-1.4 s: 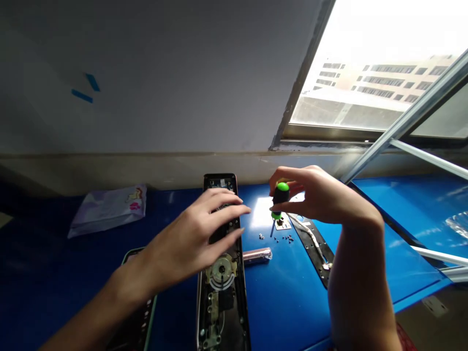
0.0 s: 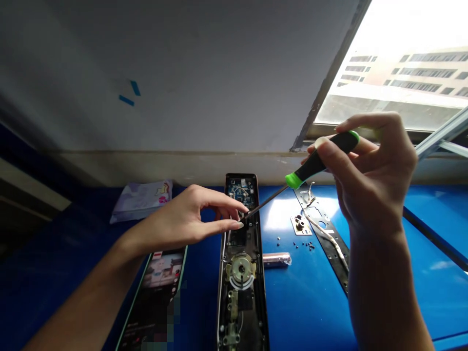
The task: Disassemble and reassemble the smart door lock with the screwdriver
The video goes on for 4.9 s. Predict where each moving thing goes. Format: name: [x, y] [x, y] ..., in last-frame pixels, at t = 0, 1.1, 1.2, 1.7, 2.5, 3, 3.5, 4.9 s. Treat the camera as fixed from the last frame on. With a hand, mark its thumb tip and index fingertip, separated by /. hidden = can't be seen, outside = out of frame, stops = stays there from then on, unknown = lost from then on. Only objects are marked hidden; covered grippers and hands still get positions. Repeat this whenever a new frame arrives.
green and black screwdriver: [307, 170] [298, 167] [299, 168] [296, 170] [281, 148] [259, 161] [233, 187] [225, 192]
small black screw: [245, 217] [237, 206] [239, 207] [241, 209] [231, 203] hidden hidden hidden
left hand: [242, 225]/[249, 214] [241, 219]/[242, 207] [241, 219]/[245, 207] [243, 219]/[247, 216] [233, 208]/[241, 204] [225, 200]/[229, 199] [219, 216]/[234, 226] [219, 233]/[229, 227]
right hand: [315, 147]/[339, 139] [312, 143]/[331, 141] [311, 145]/[333, 141] [303, 152]/[320, 134] [268, 165]/[316, 88] [254, 186]/[286, 101] [239, 207]/[234, 144] [227, 210]/[216, 158]

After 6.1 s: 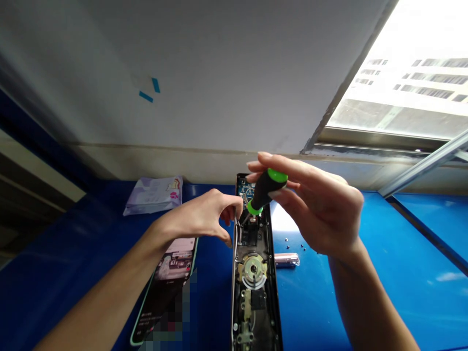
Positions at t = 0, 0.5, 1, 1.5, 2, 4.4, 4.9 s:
green and black screwdriver: [261, 196] [267, 199] [265, 195] [264, 193] [265, 195] [267, 196] [279, 199]
right hand: [272, 197]/[261, 159] [264, 201]/[262, 170] [274, 191]/[254, 161] [274, 193]/[255, 156] [264, 202]/[260, 164] [259, 198]/[252, 177] [272, 198]/[266, 174]

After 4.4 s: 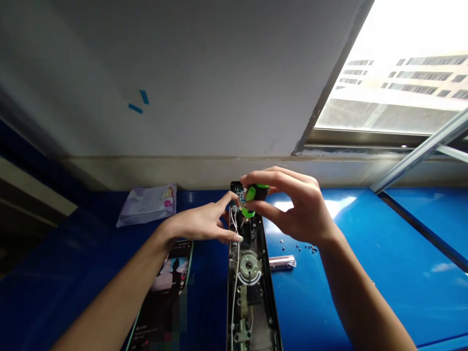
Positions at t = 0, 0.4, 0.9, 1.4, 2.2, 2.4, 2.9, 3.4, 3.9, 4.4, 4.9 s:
green and black screwdriver: [253, 202] [263, 204] [264, 204] [263, 200] [299, 252] [305, 286] [321, 338] outside outside outside outside
left hand: [244, 238]/[244, 209] [242, 247]/[245, 222] [242, 230]/[235, 235] [241, 238]/[240, 223] [241, 270]/[239, 245] [243, 282]/[235, 248] [242, 327]/[238, 278] outside/[242, 330] outside/[237, 326] outside/[237, 318] outside/[240, 321]
right hand: [247, 204]/[238, 184] [258, 203]/[250, 181] [259, 206]/[251, 183] [259, 207]/[255, 170] [290, 248]/[303, 208] [294, 282]/[316, 243] [307, 329]/[336, 296] outside/[358, 330] unknown

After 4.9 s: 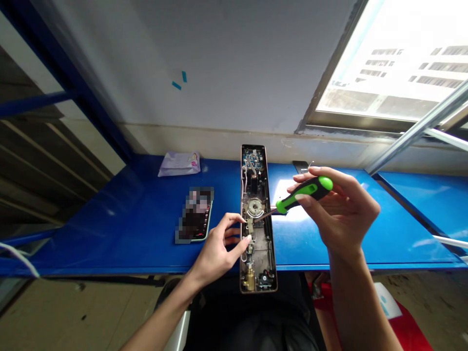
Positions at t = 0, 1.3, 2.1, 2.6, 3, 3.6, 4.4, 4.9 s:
green and black screwdriver: [294, 199] [304, 197] [300, 201] [268, 206] [262, 214] [265, 209] [261, 205] [268, 202]
left hand: [251, 238]/[245, 225] [254, 228]/[253, 222] [256, 228]/[256, 230] [252, 229]/[254, 222] [249, 233]/[252, 224] [241, 220]/[240, 203] [240, 214]/[242, 203] [240, 214]/[244, 202]
right hand: [292, 198]/[313, 170] [311, 192]/[330, 166] [298, 199]/[322, 170] [260, 217]/[263, 185] [255, 221]/[250, 197] [277, 206]/[267, 179] [270, 205]/[249, 177] [258, 208]/[260, 185]

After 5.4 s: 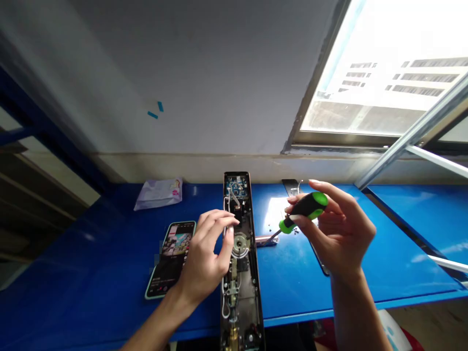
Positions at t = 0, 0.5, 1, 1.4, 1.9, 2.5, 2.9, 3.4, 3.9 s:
green and black screwdriver: [296, 215] [294, 196] [299, 189] [295, 161] [288, 177] [286, 185] [265, 183] [234, 189] [229, 190]
small black screw: hidden [273, 226] [274, 217] [258, 209] [250, 224] [247, 228] [236, 214] hidden hidden
left hand: [230, 229]/[240, 226] [271, 218]/[273, 220] [263, 214]/[270, 209] [257, 210]/[260, 211] [252, 225]/[254, 224] [248, 227]/[250, 227] [238, 223]/[239, 213] [230, 228]/[233, 217] [227, 228]/[232, 212]
right hand: [290, 218]/[312, 184] [289, 197]/[295, 183] [293, 190]/[304, 173] [288, 164]/[311, 132] [291, 166]/[306, 148] [283, 195]/[306, 155] [263, 195]/[278, 155] [237, 201]/[229, 164] [235, 198]/[222, 169]

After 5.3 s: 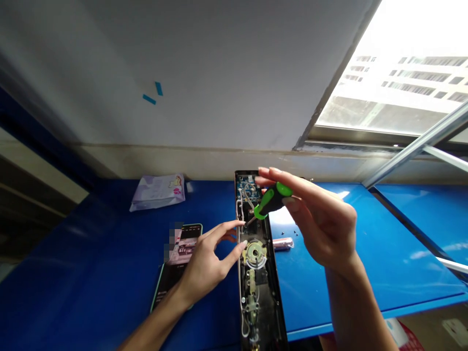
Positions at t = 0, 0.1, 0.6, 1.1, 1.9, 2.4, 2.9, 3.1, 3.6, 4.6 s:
green and black screwdriver: [267, 204] [268, 207] [274, 204] [271, 196] [277, 195] [270, 201] [268, 200] [272, 198] [275, 200] [285, 204]
left hand: [243, 242]/[244, 224] [243, 243]/[244, 225] [243, 243]/[243, 224] [242, 242]/[243, 224] [241, 241]/[243, 222] [240, 241]/[240, 221] [238, 262]/[232, 230] [231, 291]/[224, 252] [234, 275]/[226, 239] [238, 290]/[225, 249]
right hand: [285, 202]/[272, 172] [275, 208]/[274, 184] [273, 203]/[277, 176] [285, 198]/[274, 165] [288, 198]/[271, 164] [265, 212]/[251, 188] [273, 211]/[266, 176] [275, 207]/[272, 173] [276, 209]/[277, 174] [285, 211]/[294, 181]

